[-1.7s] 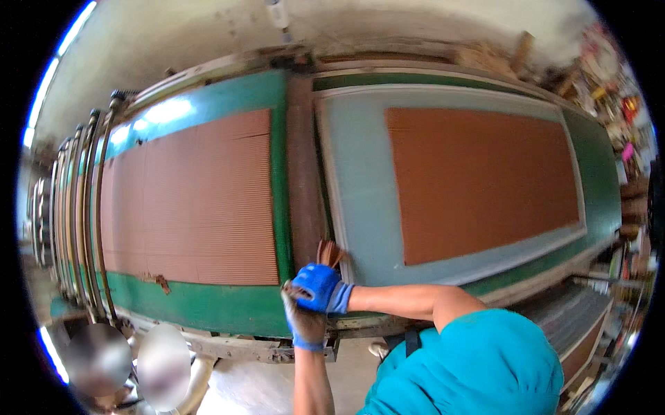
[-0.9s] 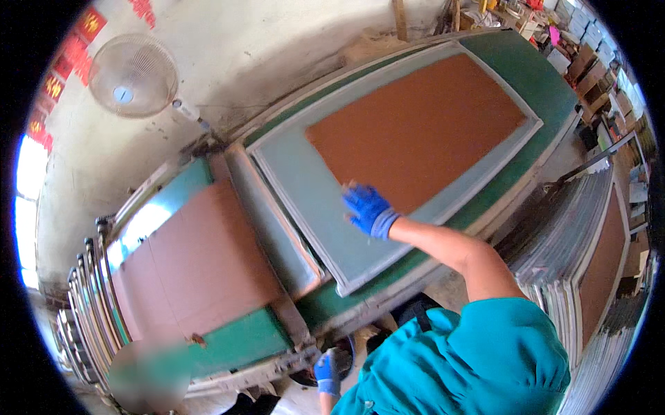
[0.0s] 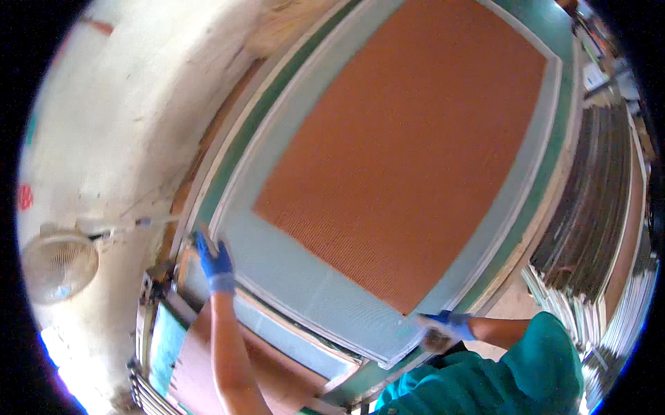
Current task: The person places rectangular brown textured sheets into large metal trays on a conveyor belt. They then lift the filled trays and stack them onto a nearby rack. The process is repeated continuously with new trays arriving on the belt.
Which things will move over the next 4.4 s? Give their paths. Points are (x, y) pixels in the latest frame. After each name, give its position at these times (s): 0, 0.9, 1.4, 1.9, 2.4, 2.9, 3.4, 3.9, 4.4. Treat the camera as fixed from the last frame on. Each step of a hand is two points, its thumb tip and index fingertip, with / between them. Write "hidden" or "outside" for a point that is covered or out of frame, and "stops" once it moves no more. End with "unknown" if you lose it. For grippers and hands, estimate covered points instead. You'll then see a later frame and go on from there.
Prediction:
grey-framed mesh tray with brown sheet: (400, 161) (493, 140) (570, 274) (616, 284) (637, 257) (635, 243) (639, 255) stops
small brown scrap: hidden hidden hidden hidden hidden hidden hidden (375, 398) (362, 363)
left hand: (217, 240)/(202, 229) (286, 260)/(301, 251) outside (513, 394)/(508, 367) (625, 255)/(618, 251) (597, 254)/(587, 250) (536, 346)/(526, 342) (432, 398)/(438, 394) outside
right hand: (416, 320)/(420, 343) (566, 269)/(554, 274) (584, 340)/(576, 335) (604, 343)/(595, 344) (625, 307)/(619, 311) (615, 302)/(610, 307) (623, 258)/(622, 253) (497, 356)/(501, 344) (367, 334)/(373, 322)

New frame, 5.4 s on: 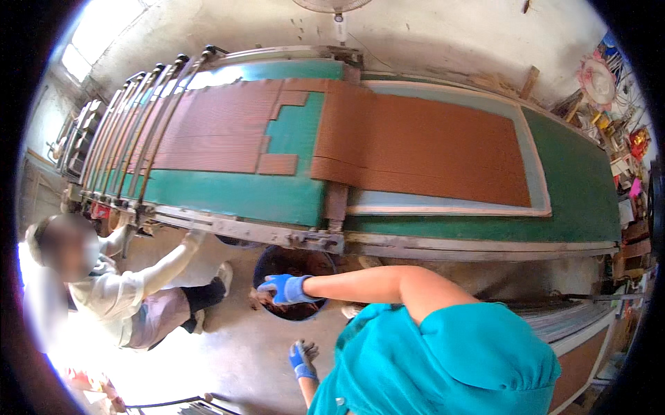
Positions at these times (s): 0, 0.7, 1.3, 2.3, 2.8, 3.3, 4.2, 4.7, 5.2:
pale wood-framed mesh tray with brown sheet: (436, 150) (436, 150) (436, 150) (436, 150) (436, 150) (436, 150) (491, 165) (536, 180) (532, 246)
bunch of brown sheet offcuts: (277, 130) (277, 130) (319, 125) hidden hidden hidden hidden hidden hidden
left hand: (298, 341)/(302, 339) (290, 204)/(289, 206) (304, 185)/(310, 190) (240, 274)/(242, 271) (381, 179)/(380, 178) (384, 151)/(382, 154) (415, 81)/(408, 79) (459, 104)/(453, 116) (426, 165)/(421, 170)
right hand: (275, 299)/(260, 288) (321, 135)/(321, 132) (307, 157)/(316, 156) (320, 277)/(324, 274) (488, 180)/(501, 176) (436, 98)/(449, 98) (460, 222)/(449, 232) (530, 269)/(520, 272) (518, 343)/(509, 343)

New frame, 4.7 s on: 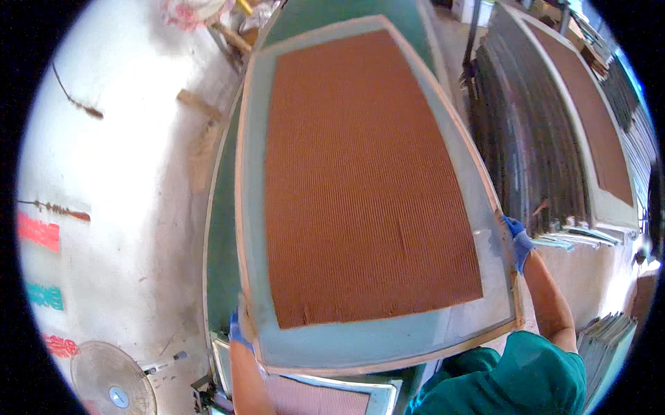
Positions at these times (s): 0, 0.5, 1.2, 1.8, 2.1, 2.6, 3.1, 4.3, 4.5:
pale wood-framed mesh tray with brown sheet: (359, 182) (452, 264) (586, 137) (588, 125) (574, 125) (598, 114) stops
left hand: (239, 297)/(257, 297) outside (560, 244)/(548, 234) (556, 147)/(548, 155) (567, 148)/(556, 157) (504, 340)/(492, 341) (484, 379)/(478, 377) outside outside
right hand: (497, 216)/(493, 227) (576, 250)/(569, 255) (636, 192)/(630, 203) (629, 172)/(628, 182) (629, 167)/(632, 173) (589, 173)/(591, 154) (593, 235)/(587, 228) outside outside

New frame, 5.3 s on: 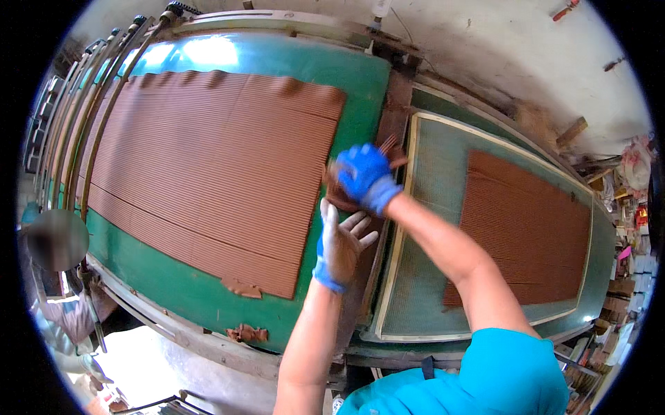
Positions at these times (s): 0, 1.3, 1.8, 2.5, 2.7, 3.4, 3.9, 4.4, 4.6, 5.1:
thin cream-framed mesh tray with brown sheet: (509, 233) (509, 233) (541, 246) (579, 309) (572, 331) outside outside outside outside outside
left hand: (331, 207)/(340, 199) (420, 243)/(414, 225) (445, 118)/(436, 109) (528, 210)/(509, 217) (522, 254)/(503, 257) (468, 391)/(456, 380) (524, 406)/(522, 399) (523, 403)/(515, 402) (513, 405)/(513, 399) outside/(526, 405)
right hand: (338, 167)/(347, 166) (448, 328)/(431, 333) (469, 327)/(455, 332) (517, 383)/(507, 381) (504, 395)/(496, 392) outside outside outside stops

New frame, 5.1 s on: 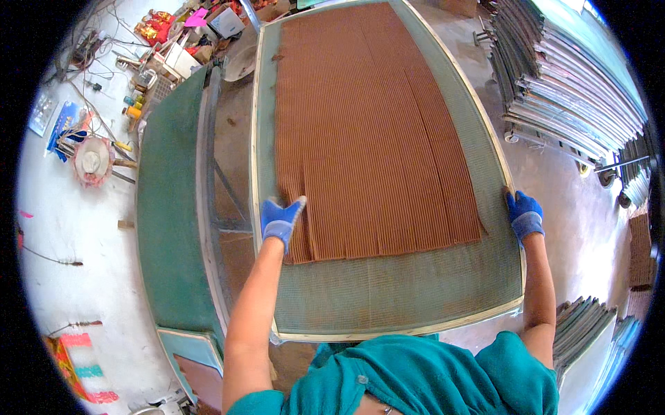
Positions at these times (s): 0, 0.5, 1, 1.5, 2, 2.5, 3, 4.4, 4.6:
thin cream-framed mesh tray with brown sheet: (369, 145) (365, 124) stops
long brown ribbed strip: (291, 166) (265, 158) (262, 242) outside outside hidden hidden hidden hidden
left hand: (303, 201)/(279, 198) (249, 207)/(254, 206) (249, 372)/(265, 355) outside outside outside outside outside outside
right hand: (507, 194)/(516, 203) (396, 176)/(389, 199) (237, 242)/(237, 237) outside outside outside outside outside outside

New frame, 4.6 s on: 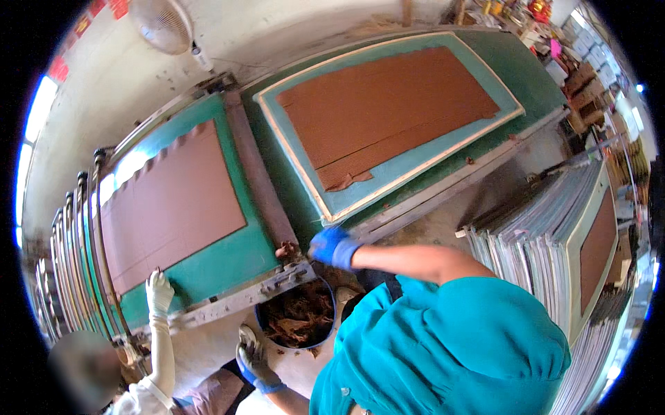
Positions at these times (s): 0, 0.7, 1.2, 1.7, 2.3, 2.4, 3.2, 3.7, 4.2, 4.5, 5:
wood-framed green mesh tray with brown sheet: (384, 112) (406, 86) (425, 86) (470, 133) (521, 222) (539, 224) (595, 258) (573, 251) (594, 263) stops
long brown ribbed strip: hidden hidden hidden hidden hidden hidden hidden (588, 221) (593, 224) (594, 220) (598, 256)
left hand: (242, 349)/(241, 340) (283, 86)/(277, 83) (292, 72)/(288, 80) (313, 124)/(319, 134) (371, 192)/(375, 199) (397, 183)/(402, 188) (570, 201)/(564, 206) (578, 233)/(573, 215) (596, 229)/(590, 226) (602, 232)/(596, 226) (584, 241)/(586, 230)
right hand: (316, 254)/(319, 250) (403, 183)/(394, 198) (445, 170)/(441, 181) (524, 216)/(517, 226) (553, 289)/(540, 293) (562, 297)/(549, 300) (590, 321)/(581, 325) (584, 322)/(578, 331) (602, 279)/(592, 282) (602, 224)/(593, 216) (628, 266)/(632, 242)

